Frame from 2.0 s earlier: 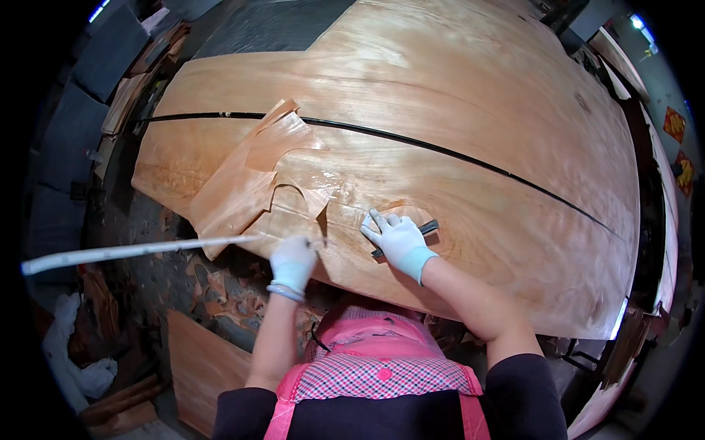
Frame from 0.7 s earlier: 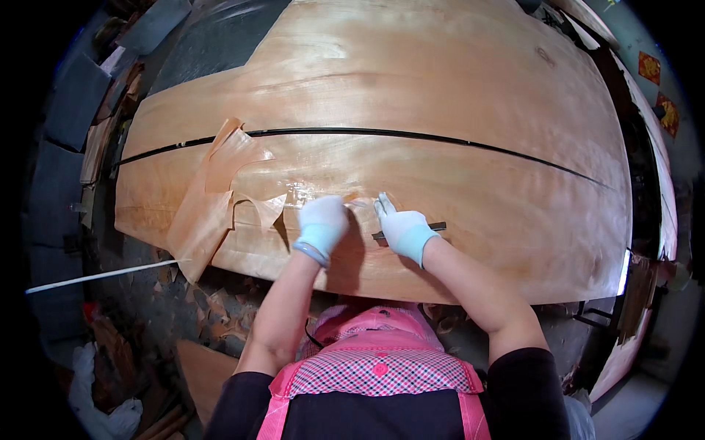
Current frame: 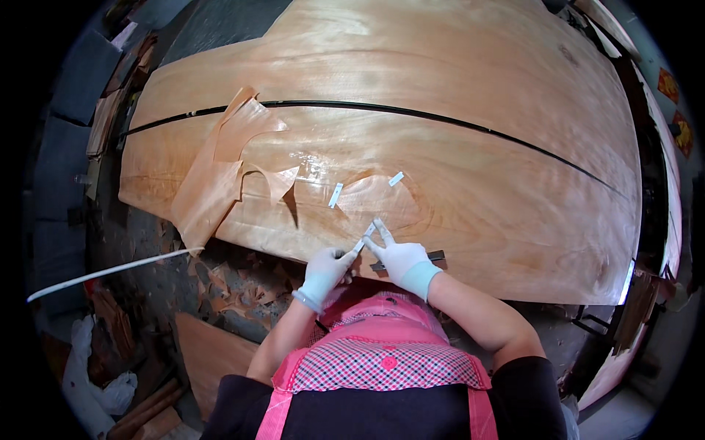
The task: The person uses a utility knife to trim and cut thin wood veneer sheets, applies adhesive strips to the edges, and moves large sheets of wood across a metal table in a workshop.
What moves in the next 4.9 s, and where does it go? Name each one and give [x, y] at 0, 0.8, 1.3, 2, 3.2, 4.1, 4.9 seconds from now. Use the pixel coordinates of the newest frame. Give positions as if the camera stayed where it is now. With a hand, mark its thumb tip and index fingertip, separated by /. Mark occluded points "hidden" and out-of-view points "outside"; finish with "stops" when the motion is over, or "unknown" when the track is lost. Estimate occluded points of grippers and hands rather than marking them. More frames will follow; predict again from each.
utility knife: [433, 256] [427, 252] [422, 257] [298, 272] [116, 202] [139, 136] [157, 107]
jagged veneer offcut: [220, 170] [220, 170] [220, 170] [214, 183] [87, 170] hidden hidden
left hand: [354, 253]/[356, 265] [409, 224]/[411, 232] [364, 251]/[351, 255] [193, 242]/[191, 230] [77, 198]/[77, 193] [88, 121]/[85, 117] [136, 132]/[138, 133]
right hand: [388, 264]/[368, 236] [431, 253]/[420, 227] [426, 258]/[410, 225] [299, 275]/[278, 257] [118, 204]/[112, 198] [131, 138]/[142, 129] [160, 90]/[167, 77]

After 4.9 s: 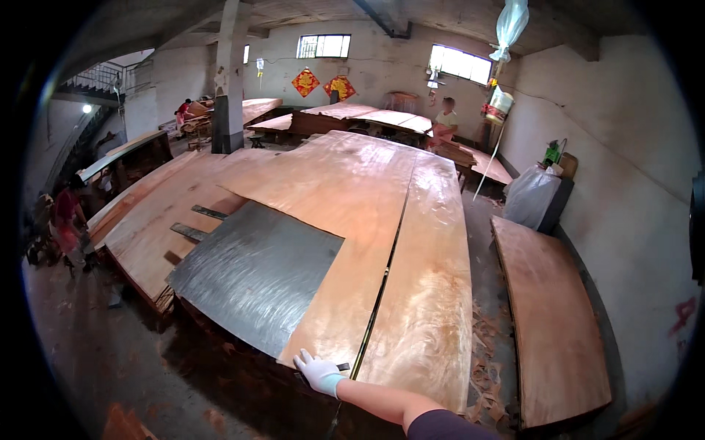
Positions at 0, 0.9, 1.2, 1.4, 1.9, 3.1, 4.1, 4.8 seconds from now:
utility knife: [340, 367] [441, 387] [451, 406] [447, 416] [421, 408] [594, 417] [633, 385] [630, 385]
long black rod: [383, 280] [382, 412] [379, 412] [378, 411] [401, 422] [589, 433] [635, 395] [631, 388]
large patched veneer sheet: [397, 269] [431, 288] [446, 291] [445, 298] [455, 292] [588, 317] [600, 323] [601, 329]
left hand: outside [389, 433]/[392, 439] [390, 426]/[392, 432] [390, 421]/[392, 428] outside [458, 427]/[457, 437] [499, 401]/[498, 398] [530, 415]/[530, 414]
right hand: [306, 372]/[297, 353] [451, 364]/[446, 369] [465, 386]/[457, 390] [459, 399]/[452, 402] [417, 405]/[413, 405] [609, 385]/[610, 399] [630, 383]/[628, 390] [628, 383]/[627, 386]

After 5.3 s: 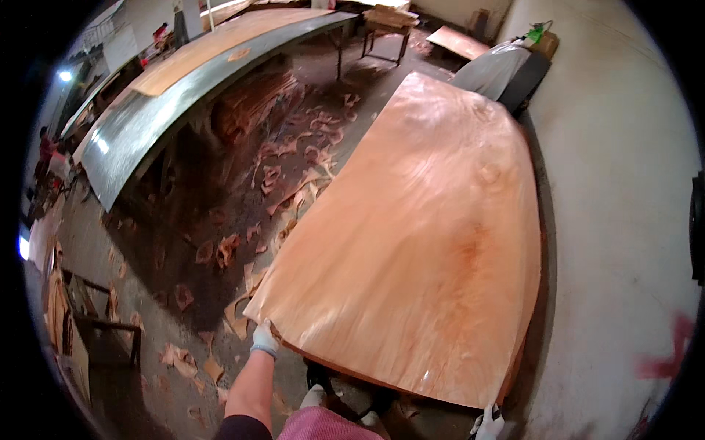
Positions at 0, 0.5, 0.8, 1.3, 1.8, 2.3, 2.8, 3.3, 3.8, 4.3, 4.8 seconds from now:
utility knife: [493, 412] hidden hidden hidden [471, 410] hidden hidden hidden hidden hidden hidden
long black rod: [477, 427] [473, 428] [471, 421] outside [444, 437] [450, 425] [462, 427] [472, 428] [509, 322] [468, 324] [493, 295]
large patched veneer sheet: [419, 242] [397, 275] [388, 279] [387, 289] [387, 305] [401, 280] [415, 255] [433, 272] [424, 277] [418, 290] [444, 261]
left hand: [268, 319]/[269, 315] [287, 339]/[286, 337] [293, 345]/[294, 349] [289, 347]/[291, 353] [282, 342]/[285, 346] [285, 344]/[273, 350] [358, 374]/[356, 356] [346, 369]/[347, 352] [324, 365]/[329, 353] [317, 364]/[327, 357] [343, 373]/[337, 357]
right hand: [490, 404]/[486, 411] [487, 399]/[483, 409] [482, 396]/[480, 406] [480, 403]/[476, 407] [467, 403]/[460, 407] [465, 409]/[456, 411] [456, 411]/[448, 414] [469, 427]/[468, 435] [472, 423]/[469, 428] [427, 420]/[421, 426] [438, 426]/[430, 430]

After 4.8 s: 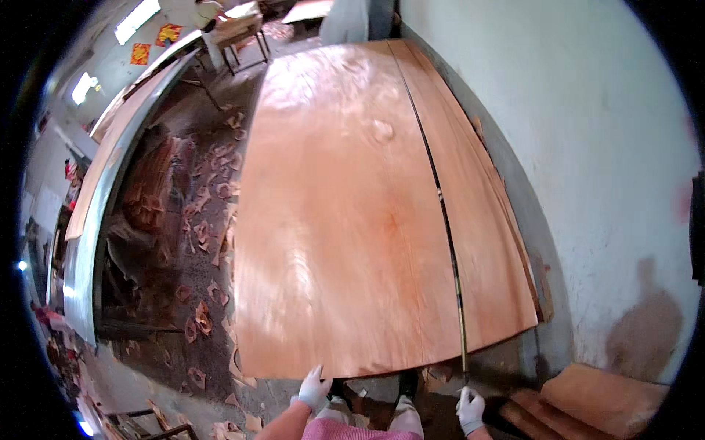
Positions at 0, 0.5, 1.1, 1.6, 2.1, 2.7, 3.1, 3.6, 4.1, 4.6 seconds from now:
utility knife: hidden [410, 371] [269, 302] [171, 277] [127, 260] [114, 190] [121, 166] [135, 161] [98, 197] [94, 219]
long black rod: [445, 218] [369, 158] [233, 174] [83, 221] [98, 217] [82, 204] [88, 205] [87, 216] [76, 234] [73, 259]
large patched veneer sheet: [369, 214] [342, 114] stops
large veneer sheet with knot hole: [110, 154] [110, 154] [110, 154] [110, 154] [110, 154] [110, 154] [110, 154] [110, 154] [110, 154] [102, 175]
round knotted veneer scrap: hidden [116, 155] [116, 155] [116, 155] [116, 155] [116, 155] [119, 154] [139, 121] hidden hidden
left hand: [331, 379]/[320, 366] [231, 434]/[228, 432] outside [114, 358]/[118, 356] [123, 351]/[128, 360] [94, 297]/[95, 304] [102, 288]/[104, 292] [101, 282]/[103, 285] [92, 282]/[92, 284] [93, 290]/[93, 291]
right hand: [464, 389]/[458, 396] [403, 357]/[397, 368] [259, 298]/[264, 311] [108, 294]/[113, 302] [122, 255]/[127, 254] [111, 192]/[117, 192] [119, 169]/[123, 165] [135, 157]/[137, 155] [96, 201]/[98, 203] [94, 221]/[94, 218]

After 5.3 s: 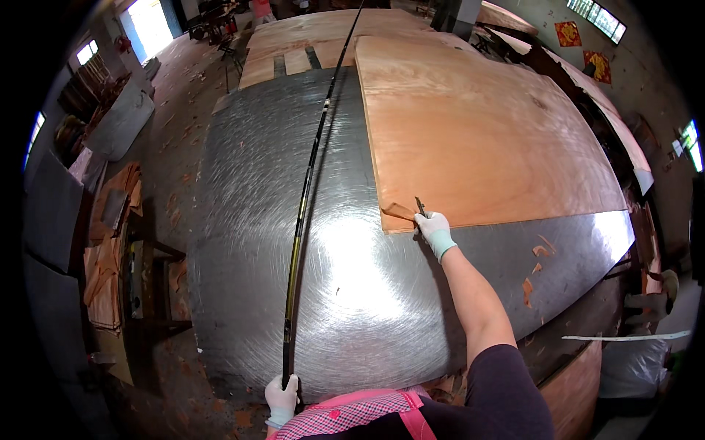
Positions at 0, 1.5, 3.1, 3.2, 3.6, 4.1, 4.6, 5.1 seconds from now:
utility knife: [421, 209] [457, 437] [276, 432] [269, 428] [221, 401] [176, 387] [159, 405] hidden
long black rod: [310, 176] [396, 188] [263, 282] [256, 288] [288, 279] stops
large veneer sheet with knot hole: [479, 137] [489, 251] [292, 370] [265, 336] stops
clear bottle with red cap: hidden hidden [97, 364] [97, 364] [97, 364] [107, 353] [159, 384] [230, 420]
left hand: [294, 376]/[295, 385] [269, 339]/[270, 352] [150, 344]/[147, 334] [149, 348]/[146, 339] [123, 373]/[111, 365] [98, 344]/[102, 348] [152, 378]/[157, 377] [166, 385]/[172, 373]
right hand: [414, 214]/[415, 223] [455, 434]/[456, 432] [269, 433]/[274, 430] [262, 430]/[267, 426] [217, 403]/[218, 399] [172, 389]/[175, 383] [159, 406]/[162, 388] [233, 419]/[227, 408]

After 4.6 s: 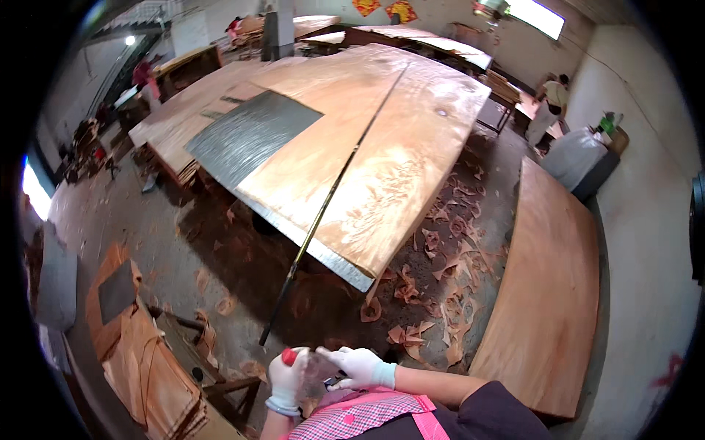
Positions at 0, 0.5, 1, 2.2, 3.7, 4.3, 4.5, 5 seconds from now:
utility knife: [334, 379] hidden hidden [308, 336] [367, 318] [484, 277] [507, 250] [515, 206]
jagged veneer offcut: [138, 357] [138, 357] [138, 357] [138, 357] [181, 265] [303, 124] [348, 99] [407, 102]
clear bottle with red cap: [308, 372] [401, 263] [340, 327] outside hidden hidden hidden hidden
left hand: [303, 353]/[304, 353] [323, 338]/[315, 326] [318, 361]/[302, 339] outside [140, 295]/[135, 272] [305, 145]/[303, 125] [352, 124]/[349, 112] [424, 123]/[422, 117]
right hand: [335, 381]/[322, 347] [402, 257]/[389, 261] [342, 339]/[340, 304] [301, 340]/[298, 340] [362, 319]/[356, 317] [479, 273]/[472, 275] [500, 247]/[495, 249] [510, 204]/[506, 206]

